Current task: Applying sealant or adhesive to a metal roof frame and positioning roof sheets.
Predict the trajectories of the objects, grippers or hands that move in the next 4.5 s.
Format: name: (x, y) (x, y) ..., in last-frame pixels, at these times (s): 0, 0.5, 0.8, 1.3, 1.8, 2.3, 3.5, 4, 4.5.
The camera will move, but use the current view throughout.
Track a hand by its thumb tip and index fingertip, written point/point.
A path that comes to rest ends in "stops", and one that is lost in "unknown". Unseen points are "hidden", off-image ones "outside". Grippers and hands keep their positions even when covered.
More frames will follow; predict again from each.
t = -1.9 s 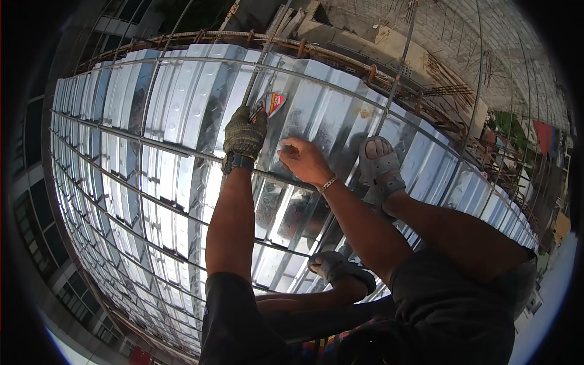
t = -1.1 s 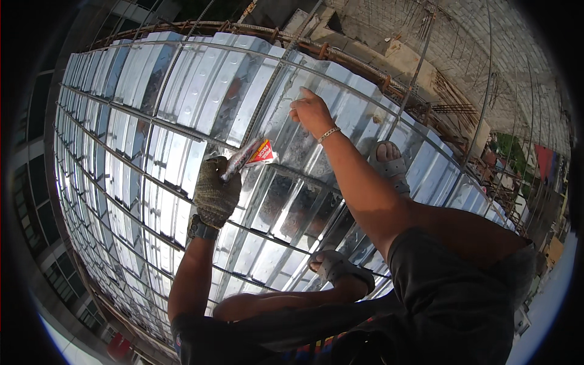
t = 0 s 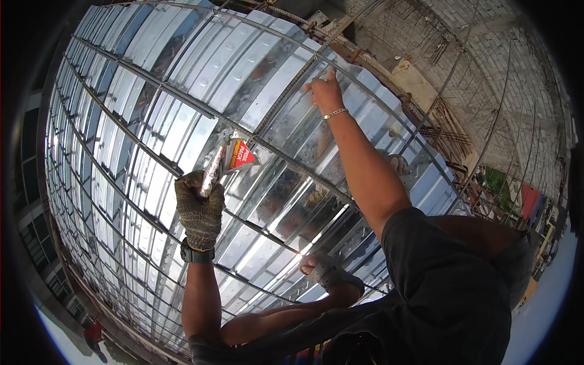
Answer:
red and silver sealant pouch: (227, 160) (232, 154) (232, 152) (231, 154) (234, 149) (232, 146) (227, 148) (235, 144) (236, 142)
left hand: (219, 185)/(202, 178) (222, 179)/(206, 170) (221, 177)/(206, 169) (219, 178)/(204, 172) (222, 174)/(206, 167) (221, 174)/(204, 165) (218, 174)/(202, 166) (223, 171)/(208, 164) (225, 170)/(209, 162)
right hand: (314, 81)/(324, 71) (316, 77)/(330, 68) (312, 84)/(318, 71) (321, 75)/(319, 77) (314, 77)/(303, 80) (312, 83)/(315, 77) (315, 88)/(322, 77) (317, 93)/(327, 79) (313, 92)/(317, 80)

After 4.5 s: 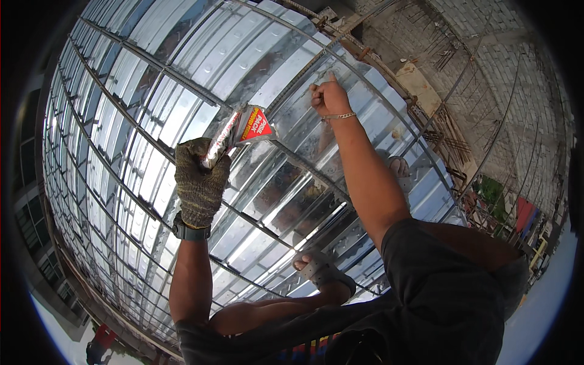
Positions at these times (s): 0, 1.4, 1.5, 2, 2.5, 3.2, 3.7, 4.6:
left hand: (224, 159)/(208, 149) (229, 151)/(214, 140) (232, 149)/(216, 138) (223, 157)/(208, 146) stops
right hand: (319, 86)/(323, 75) (304, 85)/(322, 69) (307, 89)/(324, 72) (321, 78)/(321, 75) (315, 81)/(326, 73) (313, 88)/(321, 79) (307, 85)/(310, 80) (301, 97)/(301, 88)

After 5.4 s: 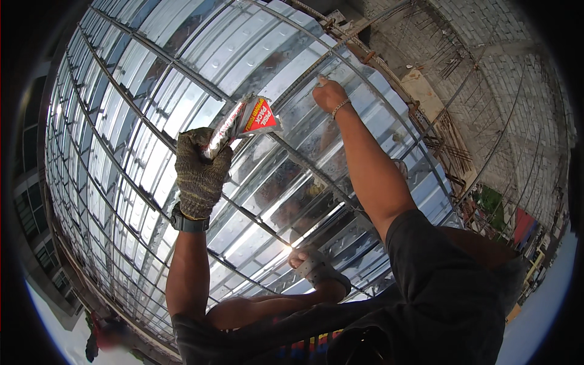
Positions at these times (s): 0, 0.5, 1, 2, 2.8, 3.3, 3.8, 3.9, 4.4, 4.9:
red and silver sealant pouch: (240, 123) (235, 125) (233, 128) (271, 68) (266, 63) (297, 123) (291, 99) (315, 95) (297, 105) (290, 101)
left hand: (225, 148)/(210, 137) (222, 152)/(206, 141) (221, 152)/(206, 143) (256, 91)/(244, 82) (246, 99)/(288, 88) (344, 133)/(326, 121) (332, 127)/(323, 127) (345, 134)/(338, 127) (341, 137)/(332, 117) (317, 124)/(300, 115)
right hand: (316, 88)/(321, 77) (333, 86)/(333, 73) (324, 78)/(331, 67) (381, 65)/(369, 37) (276, 88)/(241, 76) (326, 145)/(289, 129) (331, 101)/(278, 93) (360, 89)/(268, 97) (325, 125)/(247, 102) (279, 123)/(287, 106)

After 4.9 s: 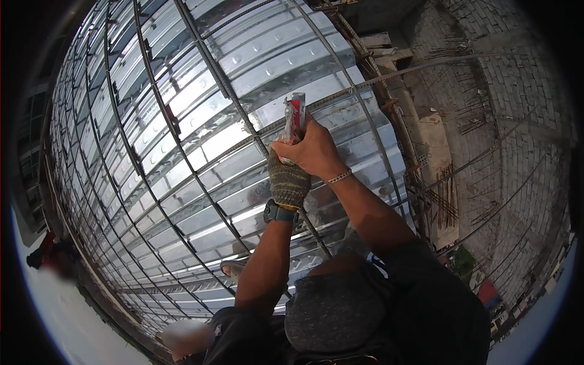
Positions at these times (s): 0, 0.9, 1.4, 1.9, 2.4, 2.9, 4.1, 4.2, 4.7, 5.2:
red and silver sealant pouch: (294, 125) (264, 116) (266, 120) (268, 117) (210, 130) (176, 180) (169, 176) (169, 173) stops
left hand: (312, 155)/(299, 140) (249, 140)/(238, 109) (245, 140)/(239, 111) (241, 130)/(239, 115) (193, 146)/(186, 126) (168, 194)/(158, 180) (163, 192)/(150, 179) (164, 188)/(151, 177) stops
right hand: (275, 146)/(289, 130) (348, 97)/(307, 112) (319, 115)/(308, 123) (316, 119)/(308, 124) (332, 126)/(324, 115) (331, 113)/(355, 108) (332, 109)/(352, 96) (332, 111)/(353, 97) (334, 108)/(352, 101) (337, 107)/(346, 100)

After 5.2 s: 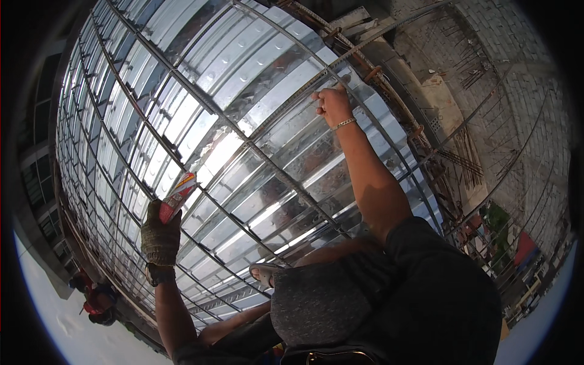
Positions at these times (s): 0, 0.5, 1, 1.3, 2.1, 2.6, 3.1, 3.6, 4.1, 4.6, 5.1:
red and silver sealant pouch: (178, 197) (178, 193) (179, 192) (177, 195) (178, 187) (184, 176) (180, 175) (180, 179) (176, 172) (177, 169) (177, 159)
left hand: (174, 211)/(161, 203) (176, 209)/(161, 200) (176, 209)/(162, 199) (177, 209)/(160, 199) (179, 203)/(165, 192) (181, 193)/(169, 182) (177, 192)/(160, 176) (176, 193)/(160, 180) (173, 188)/(157, 173) (174, 187)/(158, 172) (174, 179)/(158, 163)
right hand: (318, 93)/(327, 83) (318, 99)/(336, 87) (311, 98)/(324, 87) (312, 111)/(329, 94) (339, 89)/(344, 94) (347, 88)/(344, 88) (359, 112)/(332, 79) (371, 82)/(368, 66) (354, 78)/(364, 56) (360, 76)/(368, 50) (373, 70)/(377, 48)

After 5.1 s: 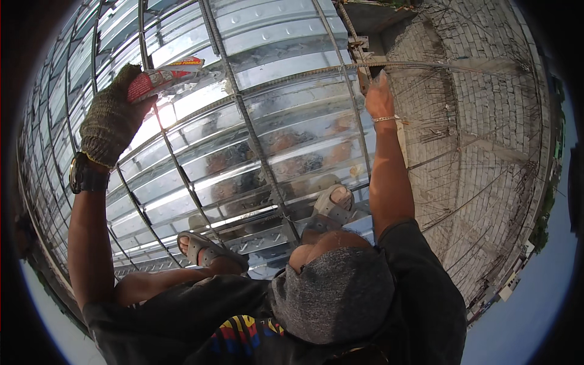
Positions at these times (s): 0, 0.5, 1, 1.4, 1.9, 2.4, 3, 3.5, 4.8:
red and silver sealant pouch: (161, 78) (166, 76) (147, 90) (163, 77) (153, 88) (158, 84) (152, 80) (153, 82) (146, 83)
left hand: (146, 98)/(137, 74) (149, 96)/(141, 71) (133, 108)/(123, 86) (148, 92)/(142, 68) (140, 104)/(131, 81) (143, 99)/(135, 76) (140, 98)/(130, 74) (145, 102)/(134, 83) (135, 97)/(127, 76)
right hand: (369, 88)/(381, 72) (367, 92)/(375, 78) (360, 127)/(372, 100) (354, 117)/(367, 92) (354, 129)/(368, 100) (357, 141)/(370, 114) (361, 153)/(379, 127) (362, 166)/(376, 142) (402, 175)/(399, 130)

